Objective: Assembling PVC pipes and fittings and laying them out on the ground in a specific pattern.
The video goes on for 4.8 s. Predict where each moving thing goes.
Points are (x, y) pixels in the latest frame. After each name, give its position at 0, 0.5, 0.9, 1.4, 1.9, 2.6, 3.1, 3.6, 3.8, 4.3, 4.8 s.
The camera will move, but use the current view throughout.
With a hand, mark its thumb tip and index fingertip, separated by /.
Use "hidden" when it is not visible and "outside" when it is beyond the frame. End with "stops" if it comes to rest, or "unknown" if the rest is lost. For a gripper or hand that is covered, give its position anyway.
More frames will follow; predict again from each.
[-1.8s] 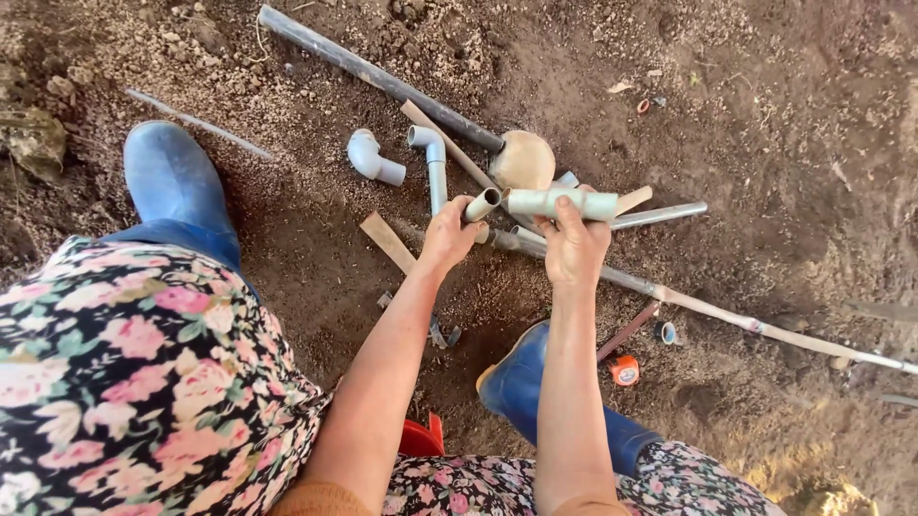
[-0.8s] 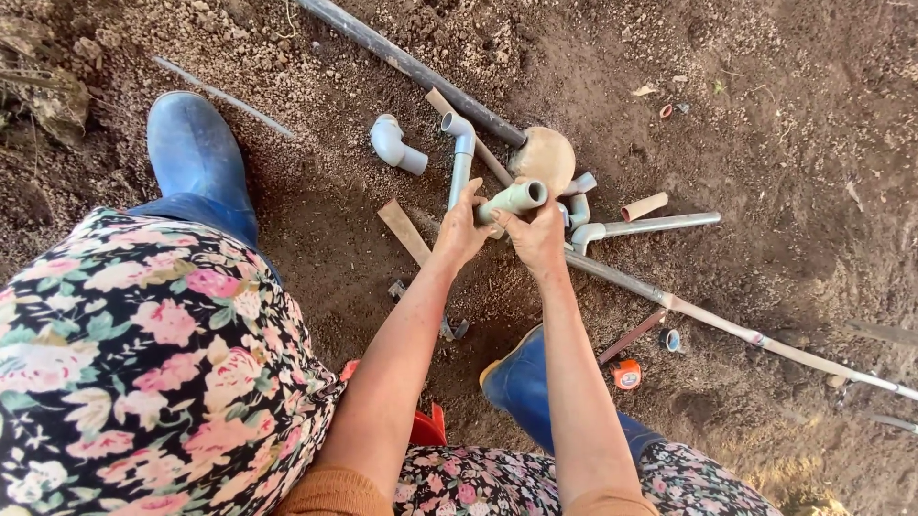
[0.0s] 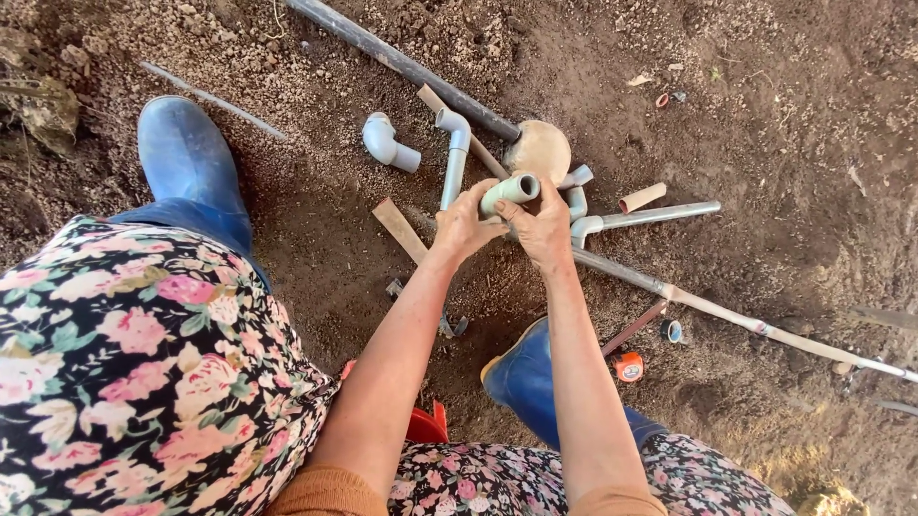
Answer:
pale green PVC coupler piece: (509, 193) (513, 193) (523, 185) stops
short grey PVC pipe: hidden (546, 205) (546, 205) (546, 205) (546, 205) (546, 205) (545, 201) (560, 186) (595, 172) (591, 163) (585, 160)
short tan pipe offcut: (400, 229) (400, 229) (400, 229) (404, 226) (436, 251) (401, 211) stops
left hand: (507, 227)/(498, 183) (520, 226)/(509, 185) (554, 212)/(540, 160) (561, 204)/(551, 143) (455, 101)/(447, 100) (448, 111)/(441, 112) (450, 119)/(442, 118) (476, 143)/(473, 119) (495, 151)/(504, 121) (540, 211)/(537, 163) (542, 210)/(541, 171)
right hand: (495, 196)/(520, 168) (472, 269)/(479, 260) (440, 267)/(443, 259) (440, 265)/(446, 265) (435, 273)/(439, 260) (519, 260)/(519, 264) (541, 210)/(552, 190) (554, 204)/(567, 191) (597, 180)/(606, 172) (588, 159)/(611, 142) (582, 159)/(600, 142)

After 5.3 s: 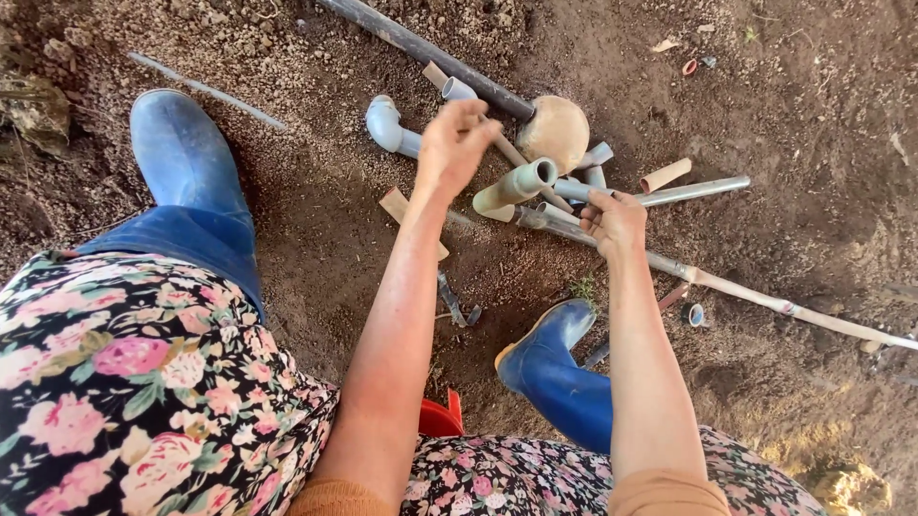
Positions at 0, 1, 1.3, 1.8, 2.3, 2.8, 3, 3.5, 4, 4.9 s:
short grey PVC pipe: (584, 192) (592, 161) stops
medium-length tan pipe: (506, 148) (498, 112) (652, 122) (737, 243) (810, 264) (832, 238) (811, 219) (741, 162) (754, 119) (728, 115)
short tan pipe offcut: (399, 209) (399, 209) (399, 209) (433, 244) (421, 234) (435, 242) (435, 223) (439, 194) (426, 233) (426, 233)
left hand: (501, 128)/(486, 107) (424, 119)/(421, 116) (427, 116)/(428, 113) (436, 210)/(427, 215) (403, 237)/(419, 219) (411, 239)/(406, 225) (421, 236)/(403, 220) (445, 190)/(432, 173) (527, 185)/(521, 146) (527, 188)/(521, 153)
right hand: (592, 190)/(599, 190) (553, 184)/(561, 176) (610, 193)/(617, 188) (655, 190)/(677, 179) (663, 199)/(693, 184) (644, 195)/(659, 182) (638, 169)/(654, 156) (593, 152)/(607, 138) (563, 155)/(577, 139) (549, 156)/(562, 143)

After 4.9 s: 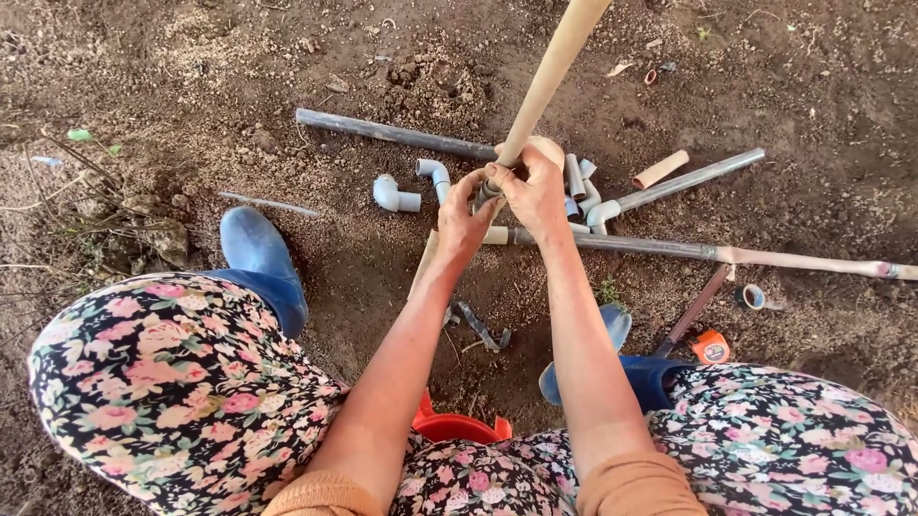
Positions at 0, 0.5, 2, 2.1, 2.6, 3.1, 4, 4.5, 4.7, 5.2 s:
medium-length tan pipe: (551, 72) (545, 85) (561, 84) (621, 62) (607, 198) (584, 197) (564, 192) stops
grey pipe with pale elbow: (677, 183) (677, 183) (677, 183) (677, 183) (677, 183) (677, 183) (696, 167) (694, 160) (684, 145) (854, 38)
left hand: (501, 201)/(488, 174) (502, 202)/(491, 173) (504, 202)/(492, 171) (504, 201)/(491, 169) (507, 201)/(484, 166) (492, 177)/(469, 157) (500, 163)/(486, 143) (506, 200)/(508, 162) (495, 197)/(504, 160) (497, 208)/(493, 181)
right hand: (487, 160)/(498, 149) (485, 181)/(497, 165) (603, 43)/(600, 41) (710, 22)/(718, 10) (645, 193)/(633, 201) (600, 193)/(588, 202) (586, 214)/(611, 192) (633, 162)/(666, 157) (684, 129)/(699, 129) (872, 99)/(860, 53)

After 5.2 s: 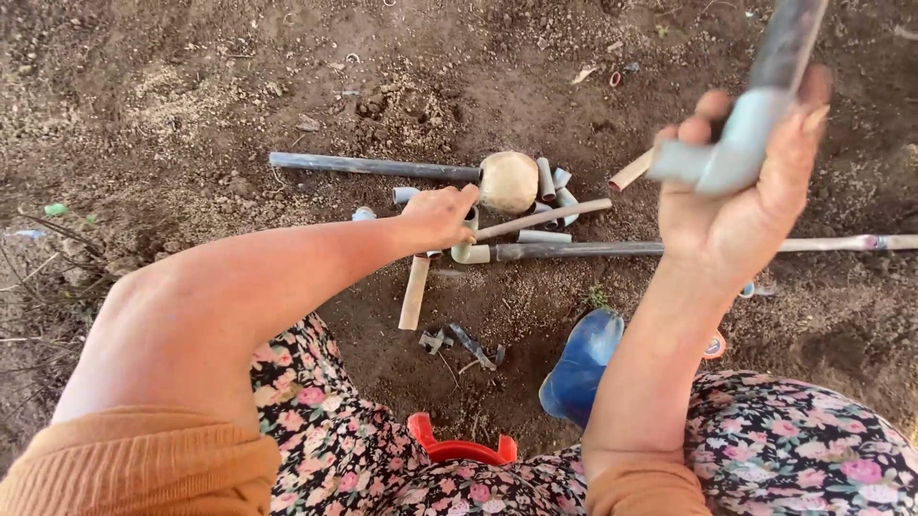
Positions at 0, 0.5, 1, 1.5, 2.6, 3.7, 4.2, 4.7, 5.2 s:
pale green PVC coupler piece: (466, 229) (465, 203) (466, 198) (462, 195) (472, 199) (460, 205) stops
grey pipe with pale elbow: (779, 64) (745, 118) (640, 115) (590, 110) (636, 176) (599, 179) (603, 175) (610, 179) (610, 179)
left hand: (473, 238)/(466, 212) (465, 198)/(462, 180) (470, 221)/(468, 188) (470, 218)/(468, 186) (471, 213)/(477, 183) (449, 222)/(451, 181) (443, 228)/(453, 174) (420, 218)/(428, 165) (371, 257)/(386, 205)
right hand: (802, 124)/(787, 77) (744, 147)/(716, 105) (585, 143)/(609, 114) (518, 122)/(529, 129) (587, 170)/(589, 186) (551, 189)/(561, 194) (528, 209)/(529, 205) unknown

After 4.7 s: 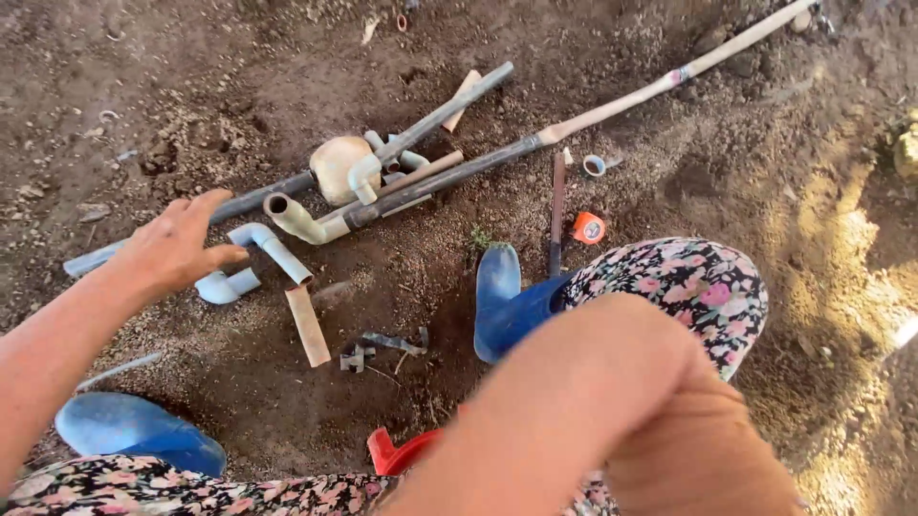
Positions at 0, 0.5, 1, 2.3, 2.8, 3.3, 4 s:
pale green PVC coupler piece: (293, 218) (293, 218) (293, 218) (297, 250) (691, 193) hidden hidden
long joined grey and tan pipe: (549, 136) (549, 136) (549, 136) (534, 113) outside outside outside
red plastic stool: (406, 451) (406, 451) (406, 451) (396, 404) (445, 494) stops
left hand: (245, 256)/(227, 197) (202, 324)/(194, 262) (291, 453)/(282, 415) (295, 395)/(299, 386) unknown

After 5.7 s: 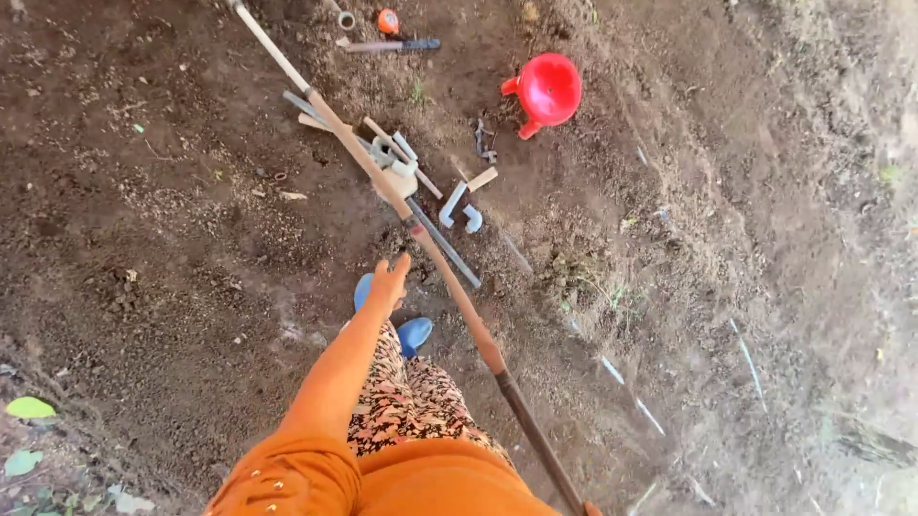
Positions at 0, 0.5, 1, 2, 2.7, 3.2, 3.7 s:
long joined grey and tan pipe: hidden (414, 255) (415, 286) (449, 363) (434, 356) (418, 354) (410, 407)
left hand: (409, 255)/(385, 265) (412, 238)/(394, 247) (416, 278)/(419, 284) (460, 368)/(461, 372) (440, 348)/(438, 349) (437, 361)/(432, 361) (434, 421)/(420, 414)

